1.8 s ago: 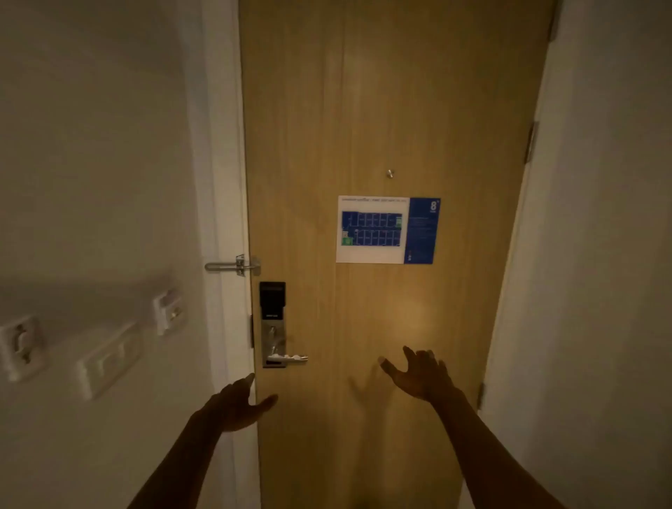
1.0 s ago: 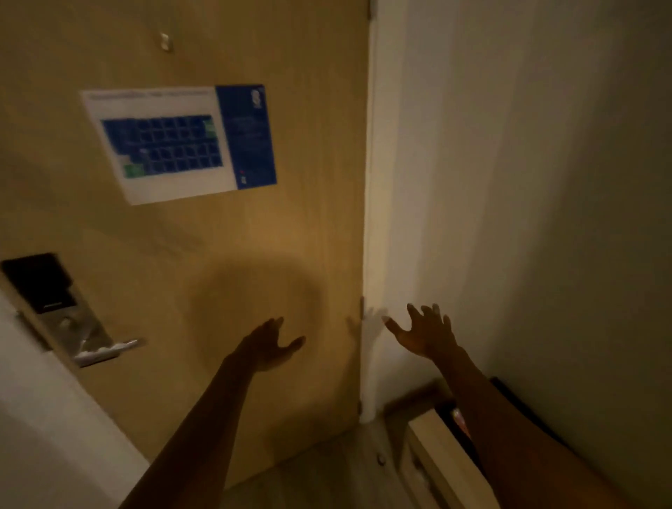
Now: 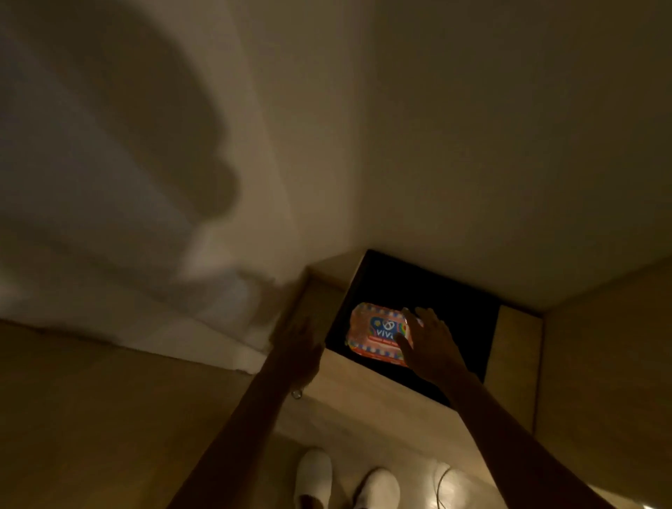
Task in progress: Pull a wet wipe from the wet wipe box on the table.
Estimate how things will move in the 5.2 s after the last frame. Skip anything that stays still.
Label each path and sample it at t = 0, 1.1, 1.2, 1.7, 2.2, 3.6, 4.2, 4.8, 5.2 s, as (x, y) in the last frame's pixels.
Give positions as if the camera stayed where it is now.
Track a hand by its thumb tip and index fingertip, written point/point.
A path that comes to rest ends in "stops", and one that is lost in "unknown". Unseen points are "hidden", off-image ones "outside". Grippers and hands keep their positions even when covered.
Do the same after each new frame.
left hand: (323, 339)/(318, 316) (361, 342)/(359, 311) (364, 340)/(361, 311) (370, 335)/(369, 309) stops
right hand: (396, 331)/(408, 307) (404, 298)/(411, 296) (397, 314)/(400, 312) (388, 336)/(390, 329) (387, 339)/(393, 330) (392, 338)/(396, 332) (391, 344)/(398, 331) (393, 337)/(395, 330) (394, 342)/(397, 334)

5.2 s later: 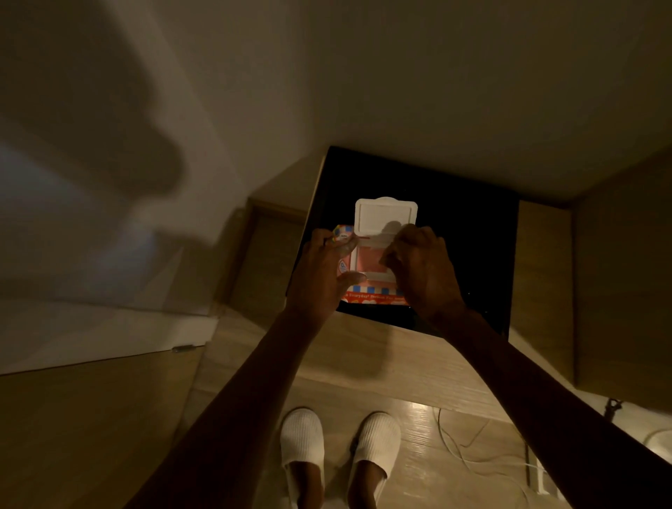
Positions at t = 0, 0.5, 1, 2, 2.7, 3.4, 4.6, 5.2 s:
white wet wipe: hidden hidden (388, 259) (402, 250) (411, 249) (421, 252) (434, 249) (509, 186)
left hand: (362, 273)/(352, 233) (361, 273)/(350, 234) (359, 275)/(351, 236) (359, 273)/(351, 235) (371, 268)/(354, 234) (368, 268)/(353, 234) (366, 270)/(352, 237) (371, 278)/(361, 243)
right hand: (392, 275)/(395, 263) (390, 261)/(390, 254) (389, 271)/(393, 253) (428, 240)/(415, 238) (432, 237)/(433, 214) (446, 249)/(461, 217) (458, 226)/(460, 229) (511, 145)/(502, 154)

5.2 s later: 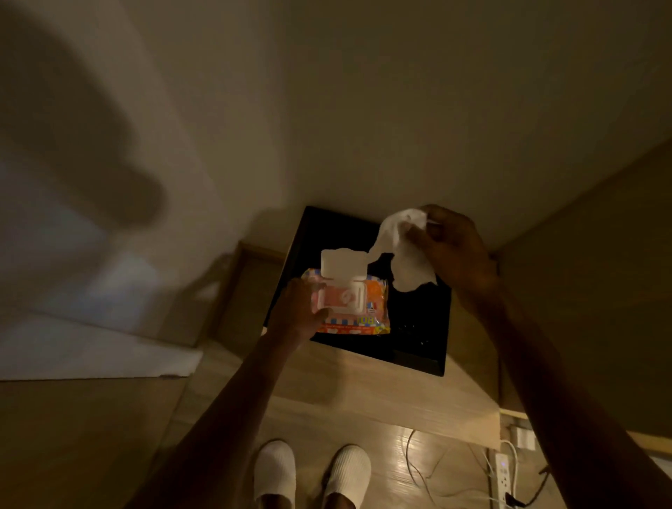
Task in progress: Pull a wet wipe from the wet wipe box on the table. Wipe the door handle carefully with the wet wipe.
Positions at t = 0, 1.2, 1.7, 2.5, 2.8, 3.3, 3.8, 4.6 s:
orange wet wipe pack with white flip lid: (343, 302) (326, 318) (326, 318) (326, 318) (326, 318) (326, 318) hidden hidden

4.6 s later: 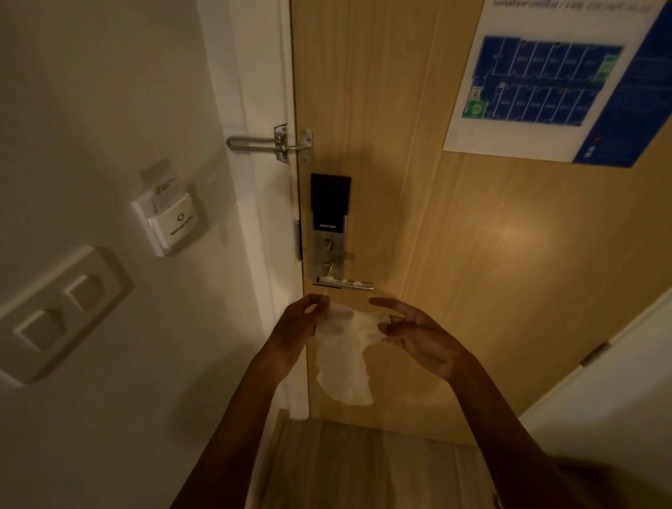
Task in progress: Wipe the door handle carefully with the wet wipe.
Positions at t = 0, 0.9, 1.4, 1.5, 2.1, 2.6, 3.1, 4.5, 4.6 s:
white wet wipe: (345, 348) (338, 328) (343, 351) (348, 350) (352, 344) (375, 334) (399, 330) (353, 289) (354, 291)
left hand: (327, 299)/(336, 307) (324, 304)/(319, 294) (327, 330)/(325, 306) (325, 334)/(323, 306) (325, 325)/(328, 316) (350, 314)/(349, 313) (359, 315)/(360, 309) (318, 267)/(320, 274) (318, 267)/(320, 273)
right hand: (379, 331)/(370, 303) (371, 310)/(365, 294) (364, 338)/(359, 313) (367, 335)/(362, 310) (361, 334)/(360, 327) (388, 326)/(377, 322) (414, 311)/(400, 315) (348, 281)/(349, 282) (349, 285)/(351, 289)

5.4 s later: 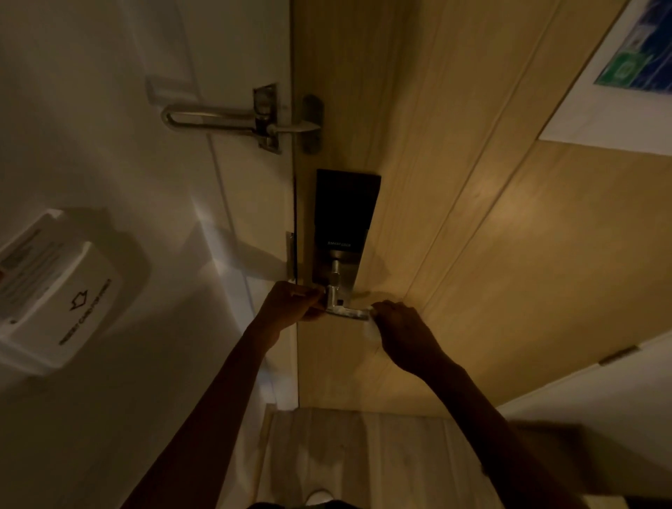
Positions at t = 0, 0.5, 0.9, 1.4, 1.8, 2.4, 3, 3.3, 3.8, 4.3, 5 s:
white wet wipe: (373, 325) (368, 322) (374, 326) (384, 324) (380, 325) (381, 324) (372, 328) (371, 326) (403, 318) (392, 327) (388, 326)
right hand: (378, 319)/(372, 319) (370, 306)/(364, 314) (370, 305)/(365, 320) (379, 316)/(374, 304) (380, 299)/(372, 308) (376, 316)/(372, 302) (377, 328)/(370, 315) (372, 325)/(368, 318) (406, 317)/(403, 316) (403, 318)/(398, 307) (394, 321)/(399, 310)

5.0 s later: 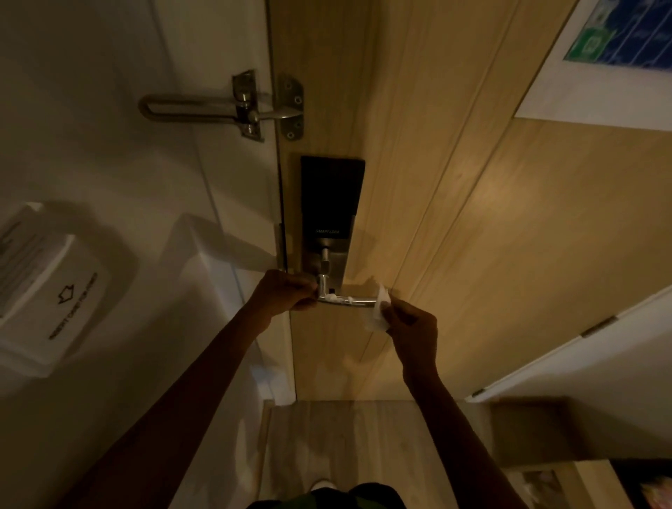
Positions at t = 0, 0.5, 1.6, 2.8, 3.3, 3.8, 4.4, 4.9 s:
white wet wipe: (379, 311) (383, 307) (331, 301) (327, 300) (335, 299) (380, 301) (365, 279) (368, 303)
left hand: (315, 290)/(315, 287) (314, 290)/(316, 288) (310, 275)/(312, 280) (300, 264)/(293, 278) (301, 263)/(288, 279) (303, 261)/(294, 278) (302, 262)/(301, 277) (303, 262)/(303, 275)
right hand: (385, 305)/(389, 295) (389, 299)/(389, 292) (341, 295)/(333, 292) (332, 292)/(329, 300) (328, 305)/(329, 295) (377, 308)/(372, 299) (371, 270)/(371, 265) (373, 301)/(364, 291)

